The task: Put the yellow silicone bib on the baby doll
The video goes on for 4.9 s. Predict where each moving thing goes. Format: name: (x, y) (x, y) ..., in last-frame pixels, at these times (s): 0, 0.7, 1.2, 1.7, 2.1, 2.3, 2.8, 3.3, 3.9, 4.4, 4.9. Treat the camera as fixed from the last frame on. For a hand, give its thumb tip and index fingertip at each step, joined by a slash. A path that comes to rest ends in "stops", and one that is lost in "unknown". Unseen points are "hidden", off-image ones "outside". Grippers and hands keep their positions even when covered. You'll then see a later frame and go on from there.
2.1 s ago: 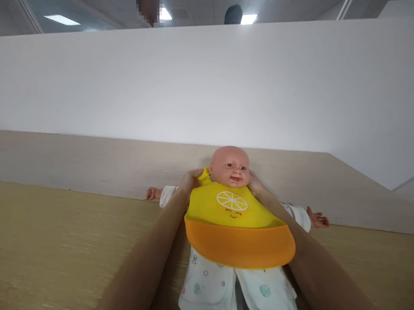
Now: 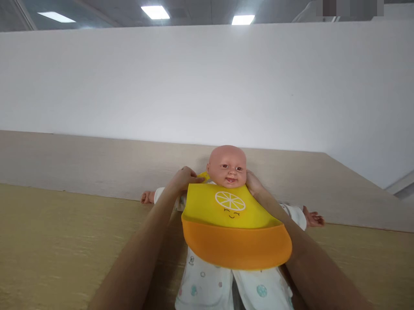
yellow silicone bib with orange pocket: (234, 220) (233, 221) (232, 221) (232, 221) (232, 222) (231, 221) (229, 221) (227, 219) (227, 217) (225, 212) (233, 218)
baby doll in white patterned pajamas: (232, 230) (231, 230) (229, 230) (230, 230) (229, 231) (228, 230) (227, 230) (225, 233) stops
left hand: (209, 181)/(191, 184) (205, 172)/(201, 173) (207, 170)/(201, 175) (206, 169)/(203, 172) unknown
right hand: (233, 172)/(229, 167) (235, 172)/(231, 170) (235, 172)/(232, 168) (234, 171)/(233, 169) (235, 172)/(233, 168) (236, 172)/(232, 167) (241, 169)/(235, 166) (238, 175)/(231, 174) (238, 176)/(233, 178) (245, 180)/(239, 177) (274, 208)/(268, 204)

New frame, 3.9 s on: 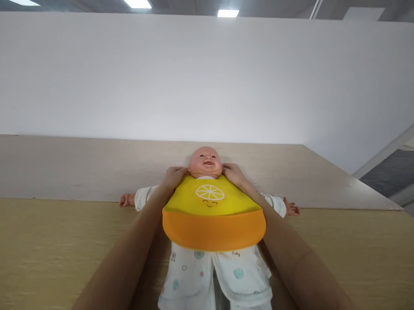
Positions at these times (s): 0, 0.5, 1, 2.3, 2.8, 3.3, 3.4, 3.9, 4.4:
yellow silicone bib with orange pocket: (212, 211) (210, 207) (213, 217) (210, 206) stops
left hand: (190, 171)/(191, 175) (186, 173)/(186, 171) (174, 205)/(178, 201) (183, 182)/(190, 181) unknown
right hand: (222, 171)/(217, 173) (228, 174)/(223, 172) (251, 202)/(246, 197) (239, 187)/(230, 177) (249, 190)/(244, 180) (253, 212)/(245, 191) (252, 212)/(245, 190) (250, 209)/(245, 199) (250, 209)/(248, 190)

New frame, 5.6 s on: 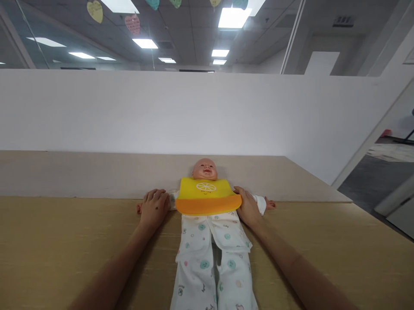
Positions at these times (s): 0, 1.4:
left hand: (167, 199)/(168, 198) (177, 171)/(179, 174)
right hand: (237, 201)/(234, 189) (229, 174)/(226, 176)

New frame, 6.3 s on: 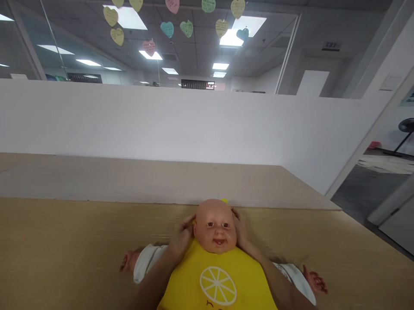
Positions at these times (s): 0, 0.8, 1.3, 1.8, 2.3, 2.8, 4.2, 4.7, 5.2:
yellow silicone bib with orange pocket: (219, 290) (215, 297) (215, 297) (215, 293) (214, 302) (211, 306) (308, 206) (325, 240) (332, 247)
baby doll in white patterned pajamas: (217, 264) (215, 287) stops
left hand: (200, 228)/(204, 219) (192, 232)/(199, 218) (193, 232)/(202, 222) (195, 218)/(192, 199) (198, 245)/(209, 209) (204, 255)/(223, 217) (181, 233)/(185, 224) (187, 233)/(189, 224) (187, 233)/(189, 223)
right hand: (227, 209)/(227, 216) (225, 211)/(220, 213) (226, 210)/(223, 214) (232, 203)/(240, 207) (205, 249)/(212, 238) (212, 249)/(216, 245) (327, 157)/(335, 159) (367, 220)/(371, 223) outside

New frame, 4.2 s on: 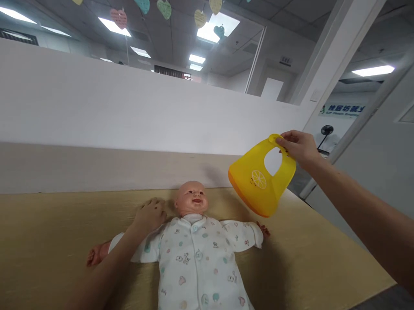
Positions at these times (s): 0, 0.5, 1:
yellow silicone bib with orange pocket: (262, 177) (272, 204) (276, 210)
right hand: (274, 140)/(279, 141) (296, 186)/(298, 188) (322, 218)/(324, 218)

